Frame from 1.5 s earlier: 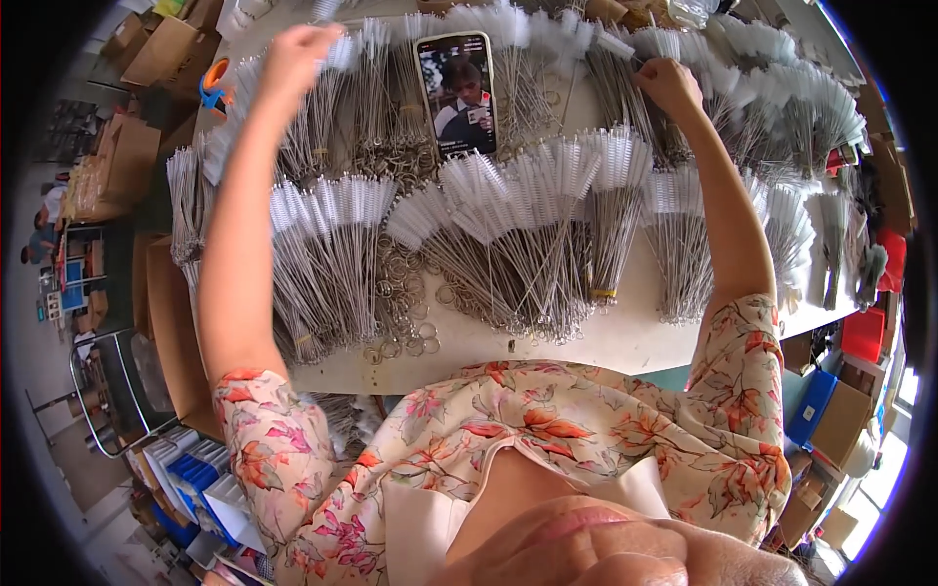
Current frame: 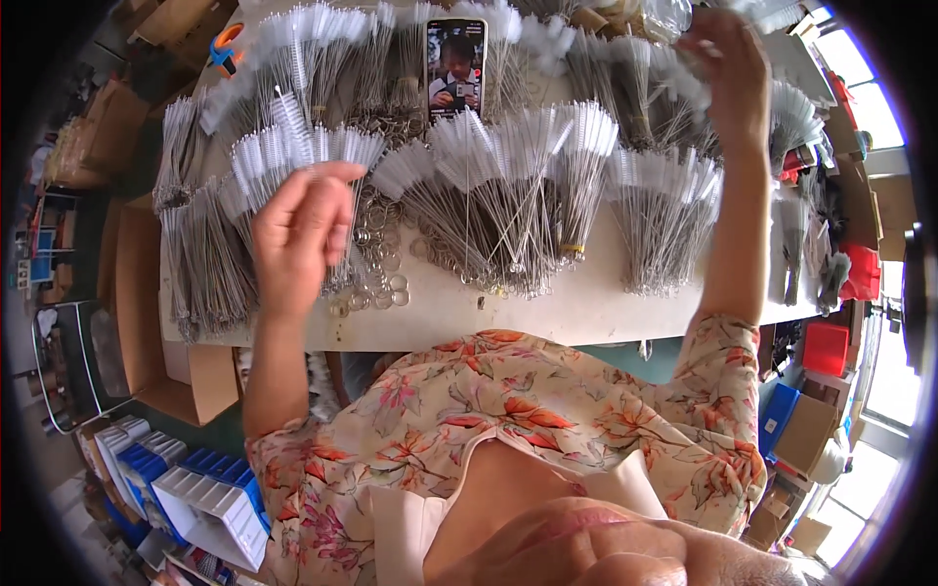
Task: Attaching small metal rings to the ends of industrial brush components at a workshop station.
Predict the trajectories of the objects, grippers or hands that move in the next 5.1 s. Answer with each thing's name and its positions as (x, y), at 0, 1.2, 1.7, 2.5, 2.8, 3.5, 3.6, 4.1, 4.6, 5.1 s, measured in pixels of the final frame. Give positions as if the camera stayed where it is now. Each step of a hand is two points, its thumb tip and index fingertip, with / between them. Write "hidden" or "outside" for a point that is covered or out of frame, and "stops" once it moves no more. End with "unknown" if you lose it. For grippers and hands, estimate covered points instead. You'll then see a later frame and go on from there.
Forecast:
bunch of white-bristled wire brushes: (295, 139) (500, 301) (663, 300) (595, 331) (524, 294) (543, 299) (527, 309) (567, 286) (486, 279) (467, 276)
small metal ring: hidden hidden (425, 251) (429, 227) (456, 260) (448, 286) (452, 287) (447, 284) (440, 270) (434, 268)
left hand: (329, 184)/(356, 168) (459, 335)/(467, 275) (427, 254)/(426, 237) (425, 237)/(417, 237) (430, 260)/(444, 254) (438, 270)/(443, 264) (435, 277)/(442, 272) (439, 288)/(447, 261) (434, 273)/(436, 243) (424, 268)/(433, 235)
right hand: (719, 20)/(697, 18) (478, 306)/(463, 296) (599, 309)/(596, 310) (528, 336)/(524, 332) (481, 284)/(472, 282) (459, 325)/(459, 311) (464, 324)/(462, 315) (469, 323)/(456, 309) (468, 285)/(462, 276) (451, 271)/(448, 270)

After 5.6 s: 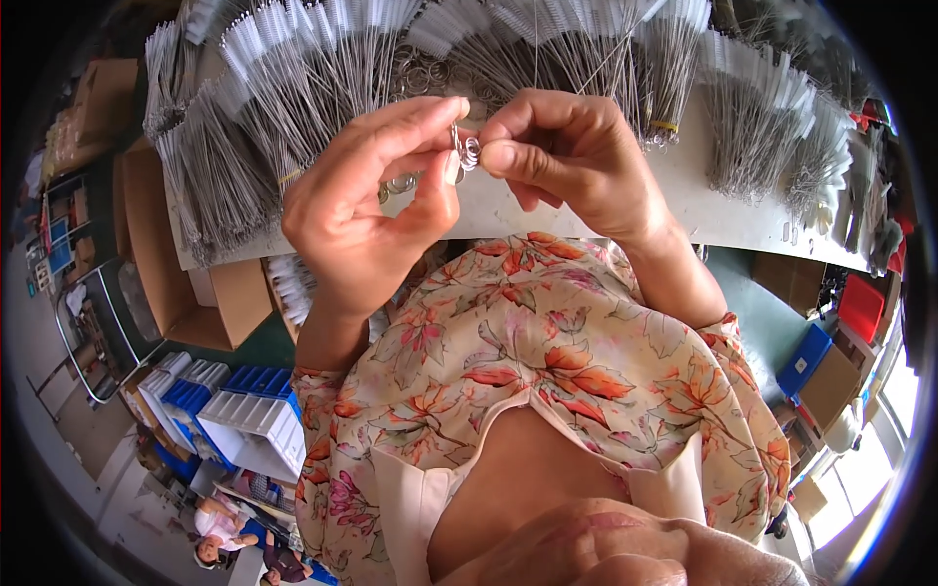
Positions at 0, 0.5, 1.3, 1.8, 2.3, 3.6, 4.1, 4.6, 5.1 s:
bunch of white-bristled wire brushes: (513, 158) (515, 163) (545, 175) (549, 190) (535, 194) stops
small metal ring: (456, 142) (456, 150) (447, 160) (432, 199) (446, 199) stops
bunch of white-bristled wire brushes: hidden hidden hidden hidden hidden (290, 67) (260, 42) (274, 54) (264, 59)
left hand: (447, 151)/(446, 102) (441, 150)/(458, 111) (435, 158)/(453, 124) (201, 153)/(204, 145) (222, 146)/(216, 149) (340, 67)/(334, 74) (249, 78)/(255, 60) (277, 89)/(292, 80) (279, 85)/(302, 72)
right hand: (492, 155)/(488, 162) (490, 156)/(481, 157) (482, 160)/(457, 144) (477, 207)/(456, 190) (535, 178)/(528, 168) (778, 117)/(780, 122) (848, 165)/(841, 154) (819, 203)/(810, 207) (868, 193)/(864, 192)

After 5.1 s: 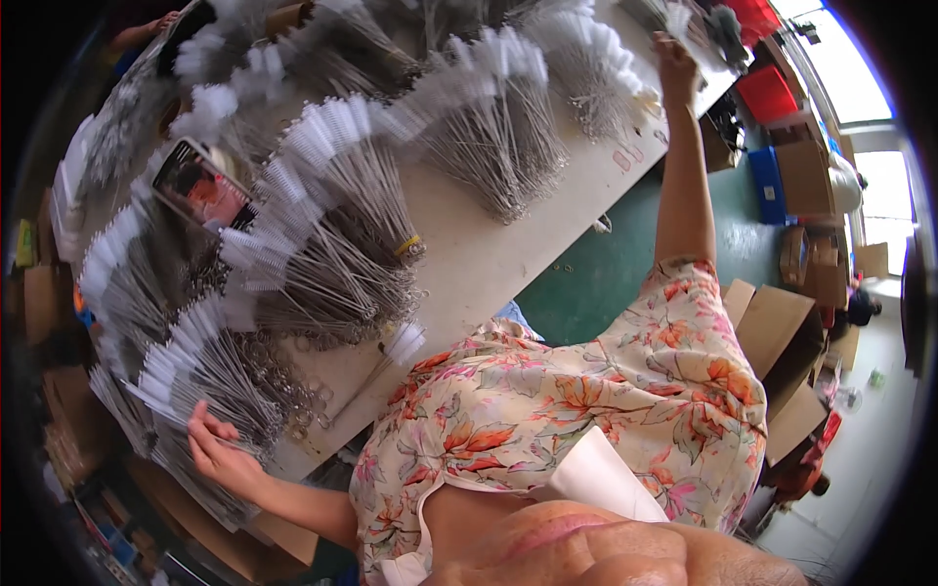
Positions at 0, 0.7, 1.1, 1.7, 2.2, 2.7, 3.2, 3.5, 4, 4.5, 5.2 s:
bunch of white-bristled wire brushes: (381, 368) (381, 368) (381, 368) (381, 368) (381, 368) (381, 368) (381, 368) (381, 368) (400, 342) (367, 367) (320, 389)
small metal ring: (325, 425) (325, 425) (325, 425) (325, 425) (325, 425) (325, 425) (327, 417) (327, 412) (323, 413) (303, 403) (272, 392)
bunch of white-bristled wire brushes: (173, 404) (270, 457) (378, 283) (377, 352) (396, 357) (397, 367) (549, 215) (542, 247) (411, 329) (392, 350) (321, 384)
left hand: (192, 416)/(198, 396) (263, 363)/(246, 352) (333, 327)/(289, 312) (371, 370)/(338, 357) (403, 374)/(376, 369) (406, 382)/(377, 371) (296, 392)/(284, 375) (327, 401)/(320, 402) (320, 410)/(316, 404) (301, 400)/(297, 391) (288, 390)/(259, 376)
right hand: (657, 36)/(655, 39) (301, 387)/(252, 346) (332, 188)/(319, 213) (369, 340)/(373, 344) (395, 359)/(408, 365) (397, 363)/(409, 369) (483, 258)/(485, 255) (477, 278)/(471, 278) (365, 401)/(363, 397) (354, 391)/(352, 388) (284, 378)/(293, 376)

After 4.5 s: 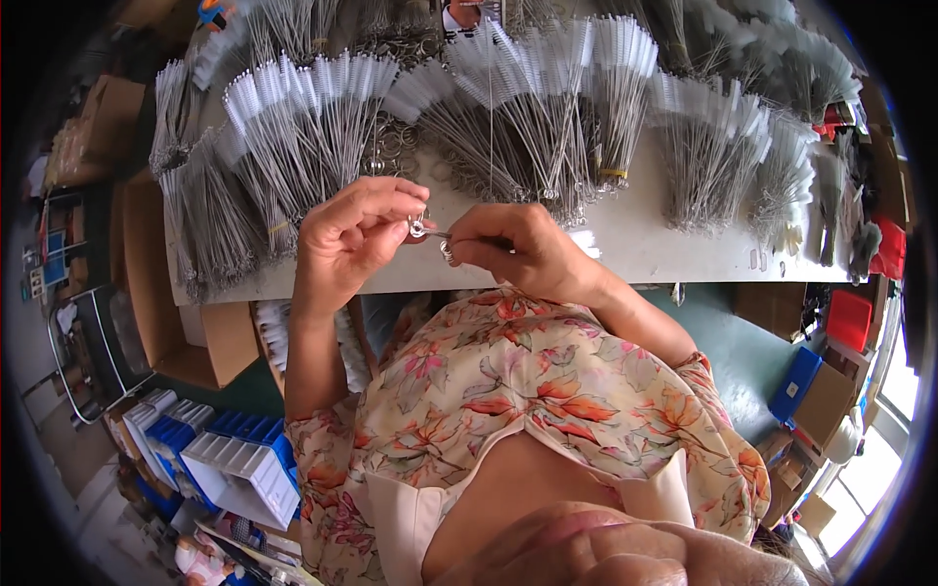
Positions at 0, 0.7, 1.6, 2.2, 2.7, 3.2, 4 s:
bunch of white-bristled wire brushes: (506, 242) (474, 223) (472, 227) (376, 283) (311, 329) (298, 339) hidden
small metal ring: (416, 223) (433, 179) (422, 196) (366, 250) (252, 395) hidden hidden
bunch of white-bristled wire brushes: (535, 246) (485, 215) (477, 223) (389, 257) (321, 316) (305, 331) hidden
left hand: (400, 221)/(413, 207) (422, 195)/(420, 152) (415, 188)/(422, 179) (361, 196)/(392, 183) (250, 344)/(265, 336) (336, 340)/(335, 337) (172, 69)/(185, 64)
right hand: (463, 254)/(458, 250) (457, 175)/(450, 185) (445, 196)/(443, 193) (428, 232)/(428, 218) (429, 274)/(424, 267) (448, 284)/(445, 277) (575, 228)/(556, 214)

